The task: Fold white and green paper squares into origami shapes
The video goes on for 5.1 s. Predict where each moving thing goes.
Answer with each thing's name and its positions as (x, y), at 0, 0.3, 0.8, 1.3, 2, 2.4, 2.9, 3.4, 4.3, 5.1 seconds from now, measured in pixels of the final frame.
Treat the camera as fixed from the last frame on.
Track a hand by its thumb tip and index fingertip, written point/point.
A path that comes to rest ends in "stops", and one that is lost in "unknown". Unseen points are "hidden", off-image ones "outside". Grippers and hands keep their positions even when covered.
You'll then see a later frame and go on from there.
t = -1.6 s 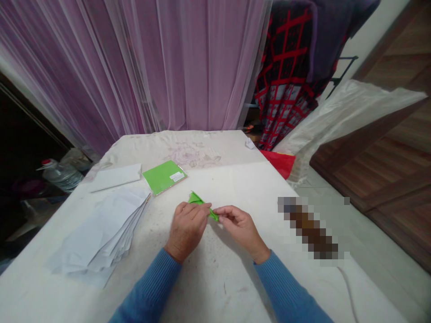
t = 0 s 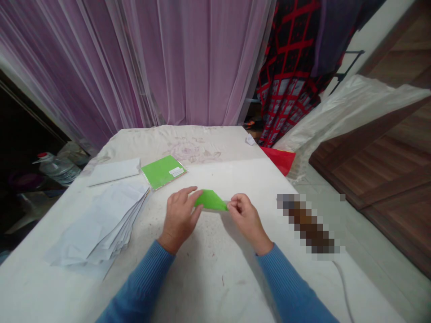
left hand: (200, 203)/(201, 192) (185, 193)/(188, 192) (190, 196)/(191, 200) (186, 207)/(185, 208) (190, 209)/(188, 212) (189, 212)/(188, 210) (184, 215)/(189, 214) (186, 212)/(187, 208) stops
right hand: (229, 205)/(231, 202) (233, 202)/(238, 199) (231, 203)/(236, 201) (229, 205)/(234, 203) (229, 204)/(234, 203) (229, 207)/(232, 208) (230, 213)/(224, 212) (223, 212)/(224, 205) (226, 208)/(228, 200) (225, 206)/(227, 203)

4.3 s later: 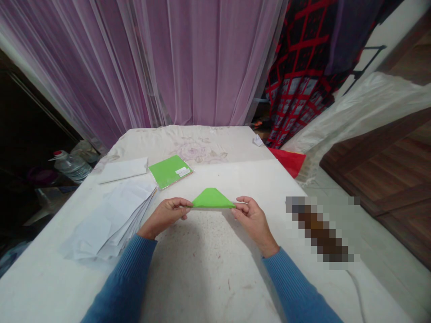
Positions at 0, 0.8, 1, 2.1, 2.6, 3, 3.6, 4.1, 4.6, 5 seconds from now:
folded green origami paper: (212, 199) (212, 199) (213, 199) (213, 203) (210, 204) (209, 207) (200, 213) (200, 216) (201, 216) (203, 194)
left hand: (191, 210)/(192, 207) (193, 209)/(192, 207) (193, 209)/(192, 208) (195, 204)/(191, 203) (195, 206)/(195, 203) (194, 201)/(193, 201) (190, 196)/(185, 199) (195, 206)/(190, 190) (200, 214)/(196, 194) (203, 203)/(197, 196)
right hand: (232, 209)/(235, 202) (231, 208)/(233, 204) (233, 207)/(234, 204) (234, 208)/(234, 207) (228, 211)/(226, 207) (228, 211)/(224, 211) (219, 216)/(215, 218) (215, 215)/(211, 219) (215, 219)/(213, 222) (218, 210)/(216, 212)

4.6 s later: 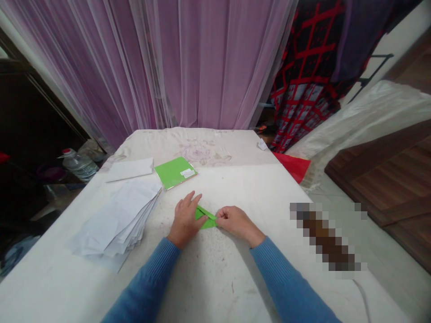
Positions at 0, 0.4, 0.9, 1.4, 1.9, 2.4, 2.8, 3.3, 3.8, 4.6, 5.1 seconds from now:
folded green origami paper: (205, 218) (207, 196) (203, 201) (206, 211) (209, 215) (213, 217) (212, 216) (213, 217) (214, 217) (215, 218) (213, 215)
left hand: (204, 216)/(201, 195) (208, 205)/(202, 198) (207, 205)/(201, 197) (204, 209)/(211, 202) (209, 212)/(216, 209) (211, 214)/(218, 213) (212, 213)/(216, 212) (213, 215)/(217, 209) (211, 214)/(213, 205) (204, 215)/(209, 210) (202, 214)/(203, 208)
right hand: (219, 222)/(217, 224) (223, 212)/(220, 214) (213, 223)/(207, 225) (211, 215)/(203, 210) (213, 210)/(212, 216) (215, 209)/(218, 217) (216, 210)/(216, 206) (215, 211)/(215, 213) (219, 212)/(217, 216) (228, 216)/(221, 211) (223, 220)/(220, 217)

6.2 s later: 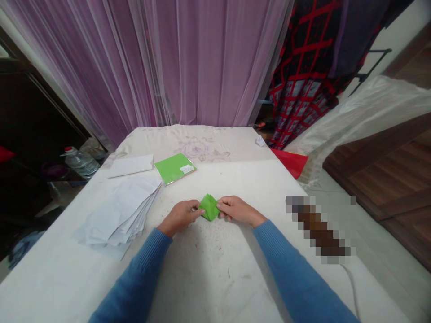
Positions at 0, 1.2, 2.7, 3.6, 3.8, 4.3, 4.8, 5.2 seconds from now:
left hand: (203, 211)/(197, 216) (200, 208)/(202, 202) (196, 208)/(201, 207) (209, 218)/(215, 207) (205, 210)/(212, 208) (209, 209)/(210, 210) (209, 212)/(210, 210) (207, 211)/(210, 198)
right hand: (216, 207)/(218, 212) (213, 224)/(207, 210) (214, 229)/(208, 218) (212, 235)/(208, 218) (213, 236)/(208, 218) (212, 239)/(206, 219) (213, 246)/(205, 226) (213, 245)/(206, 220)

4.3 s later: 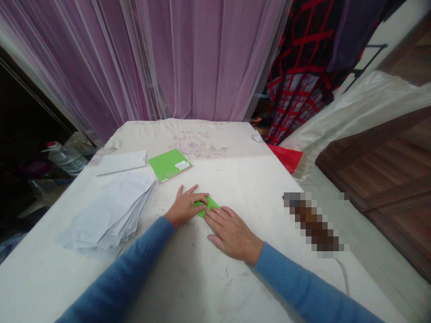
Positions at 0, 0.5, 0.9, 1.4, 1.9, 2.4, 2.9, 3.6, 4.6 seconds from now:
folded green origami paper: (207, 206) (207, 207) (205, 206) (206, 205) (205, 207) (208, 208) (214, 207) (215, 218) (210, 216)
left hand: (205, 206)/(207, 207) (205, 210)/(206, 207) (204, 209)/(207, 195) (199, 222)/(203, 204) (194, 209)/(192, 199) (200, 212)/(201, 204) (201, 215)/(207, 210) (215, 224)/(214, 214) (201, 214)/(201, 209)
right hand: (209, 237)/(203, 217) (211, 245)/(201, 224) (210, 243)/(203, 218) (210, 243)/(204, 217) (220, 220)/(215, 211) (219, 215)/(215, 206) (220, 211)/(217, 206) (224, 210)/(216, 206) (221, 215)/(218, 213)

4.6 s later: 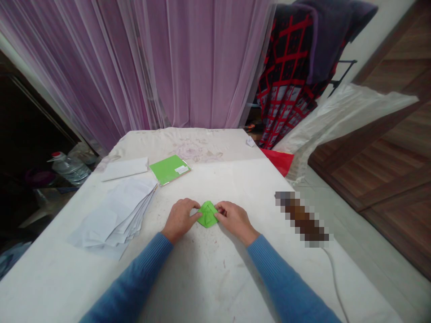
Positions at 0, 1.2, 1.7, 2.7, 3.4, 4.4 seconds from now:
left hand: (200, 213)/(200, 209) (199, 216)/(203, 218) (197, 218)/(202, 214) (196, 220)/(196, 222) (195, 221)/(198, 223) (200, 229)/(210, 220)
right hand: (219, 214)/(215, 212) (221, 215)/(212, 217) (222, 216)/(212, 219) (219, 217)/(213, 218) (219, 219)/(211, 221) (217, 235)/(208, 225)

